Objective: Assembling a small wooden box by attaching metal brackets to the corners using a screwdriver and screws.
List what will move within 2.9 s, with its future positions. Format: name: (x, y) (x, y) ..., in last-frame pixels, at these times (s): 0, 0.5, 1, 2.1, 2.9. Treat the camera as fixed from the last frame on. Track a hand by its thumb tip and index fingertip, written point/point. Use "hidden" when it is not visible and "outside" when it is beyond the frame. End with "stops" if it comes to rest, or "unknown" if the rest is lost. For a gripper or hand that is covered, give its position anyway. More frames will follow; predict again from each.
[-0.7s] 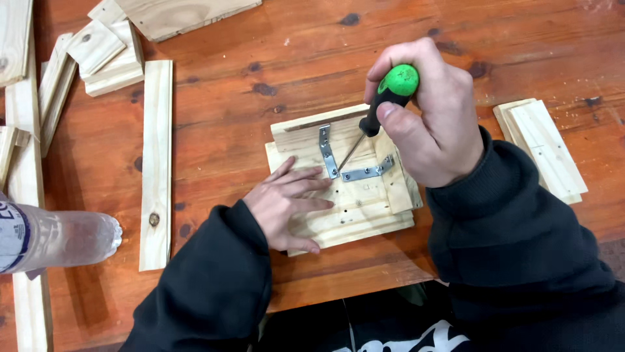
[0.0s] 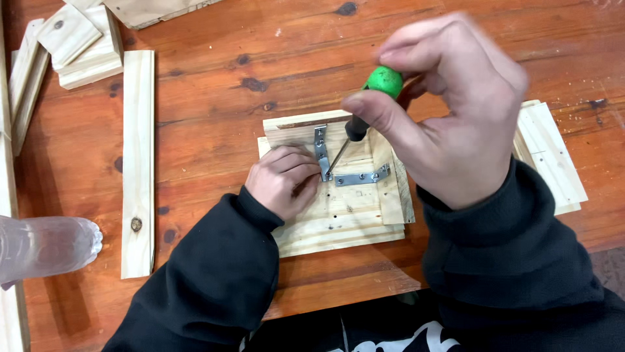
green and black screwdriver: (363, 117) (341, 113) (342, 114) (340, 114) (341, 107)
right hand: (343, 95)/(389, 68) (350, 98)/(340, 61) (353, 82)/(330, 43) (336, 91)/(346, 63) (339, 97)/(358, 56)

